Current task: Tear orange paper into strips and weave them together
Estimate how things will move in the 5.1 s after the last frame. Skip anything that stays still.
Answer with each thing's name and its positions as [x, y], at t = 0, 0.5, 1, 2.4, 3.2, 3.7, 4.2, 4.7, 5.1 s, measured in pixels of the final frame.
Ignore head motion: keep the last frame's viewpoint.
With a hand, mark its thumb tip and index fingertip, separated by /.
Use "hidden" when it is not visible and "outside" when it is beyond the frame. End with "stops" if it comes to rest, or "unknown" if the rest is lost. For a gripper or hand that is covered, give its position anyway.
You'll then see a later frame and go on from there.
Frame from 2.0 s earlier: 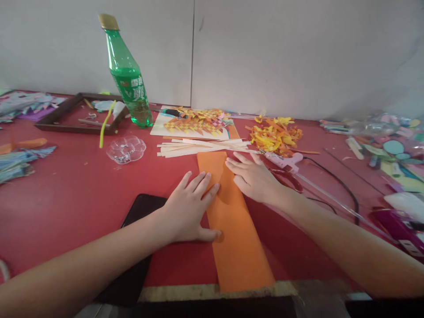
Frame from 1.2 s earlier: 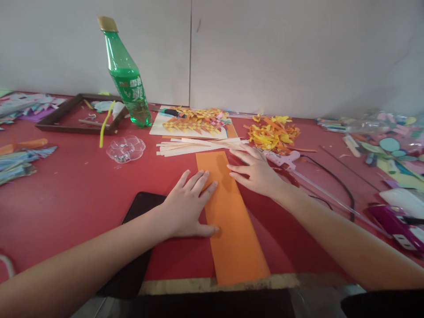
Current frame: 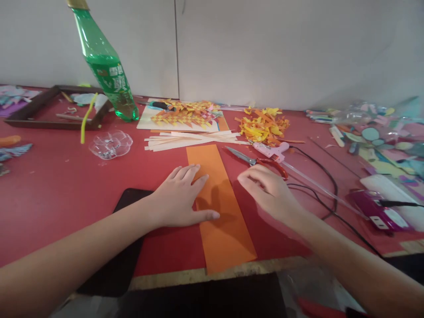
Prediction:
orange paper sheet: [219, 205] [229, 219] [214, 220] [217, 211] [203, 166] [262, 198] [232, 201] [214, 204] [248, 198]
left hand: [218, 215]/[207, 178] [207, 172]/[194, 150] [208, 176]/[206, 177] [193, 156]/[192, 165] [139, 130]/[141, 138] [165, 133]/[164, 141] [185, 155]/[184, 141] [192, 160]/[192, 148] [190, 155]/[194, 148]
right hand: [240, 179]/[238, 184] [219, 183]/[228, 184] [206, 165]/[208, 168] [208, 173]/[213, 174] [253, 167]/[253, 166] [251, 139]/[251, 154] [203, 171]/[188, 187] [211, 167]/[210, 159] [215, 165]/[214, 166]

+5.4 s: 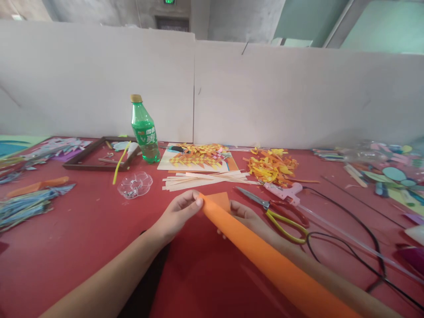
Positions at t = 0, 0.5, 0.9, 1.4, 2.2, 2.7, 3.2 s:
orange paper sheet: [262, 254] [219, 268] [217, 274] [234, 277] [231, 281] [230, 278] [231, 272]
left hand: [203, 199]/[199, 206] [211, 204]/[208, 212] [219, 214]/[217, 217] [220, 207]/[219, 216] [220, 207]/[217, 215] [218, 205]/[216, 213] [214, 203]/[210, 210]
right hand: [222, 215]/[218, 209] [226, 212]/[227, 197] [224, 204]/[222, 211] [222, 206]/[223, 210] [219, 216]/[223, 213] [220, 210]/[224, 211] [236, 204]/[242, 203]

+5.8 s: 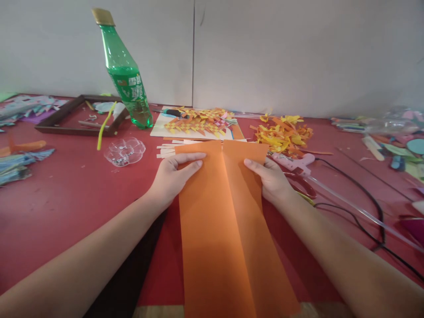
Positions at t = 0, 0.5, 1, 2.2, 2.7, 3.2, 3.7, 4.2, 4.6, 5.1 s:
orange paper sheet: [231, 225] [229, 225] [227, 222] [228, 213] [235, 208] [226, 203] [227, 201] [226, 199] [234, 201] [226, 187]
left hand: [204, 161]/[204, 156] [203, 160]/[202, 155] [200, 159]/[196, 150] [205, 163]/[203, 157] unknown

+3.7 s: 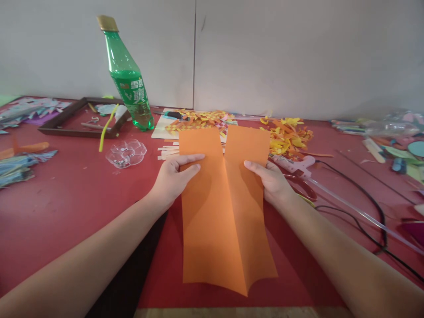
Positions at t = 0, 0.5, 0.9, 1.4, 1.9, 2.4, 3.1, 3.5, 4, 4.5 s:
orange paper sheet: [227, 203] [227, 201] [235, 203] [226, 189] [222, 185] [222, 188] [221, 188] [223, 186] [218, 183] [221, 180]
left hand: [201, 165]/[203, 157] [200, 163]/[201, 155] [209, 172]/[211, 166] [200, 163]/[202, 156] [200, 161]/[202, 155] [202, 162]/[200, 154] [201, 161]/[199, 154] [205, 166]/[201, 149] [199, 161]/[200, 155] [204, 164]/[201, 155]

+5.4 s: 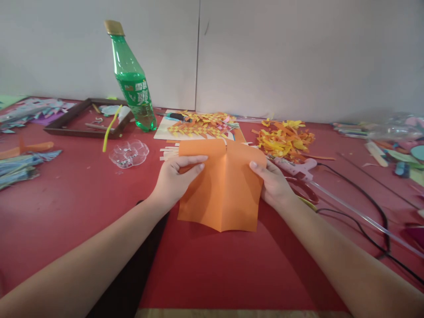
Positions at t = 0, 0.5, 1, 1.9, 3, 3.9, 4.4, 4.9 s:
orange paper sheet: [224, 177] [224, 177] [227, 175] [224, 172] [228, 169] [230, 165] [232, 167] [252, 158]
right hand: [250, 161]/[248, 157] [250, 162]/[248, 157] [252, 158]/[250, 156] [250, 163]/[248, 157] [249, 164]/[248, 158] [251, 161]/[250, 157] [256, 160]/[255, 156] [263, 155]/[262, 152]

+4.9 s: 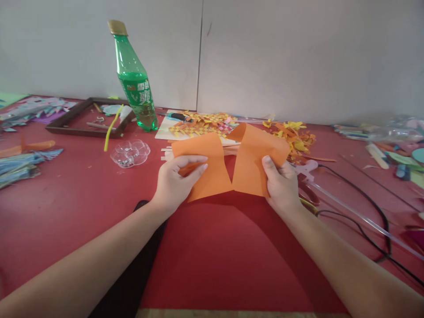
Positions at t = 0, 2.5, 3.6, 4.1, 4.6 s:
orange paper sheet: [253, 159] [239, 194] [250, 223] [240, 230] [233, 224]
orange paper strip: [202, 159] [197, 143] [201, 148] stops
left hand: [205, 166]/[206, 162] [208, 159]/[197, 127] [219, 179]/[207, 157] [233, 246]/[226, 207] [213, 215]/[216, 204]
right hand: [265, 156]/[263, 153] [257, 192]/[254, 190] [262, 211]/[274, 225] [249, 223]/[242, 217] [241, 243]/[227, 216]

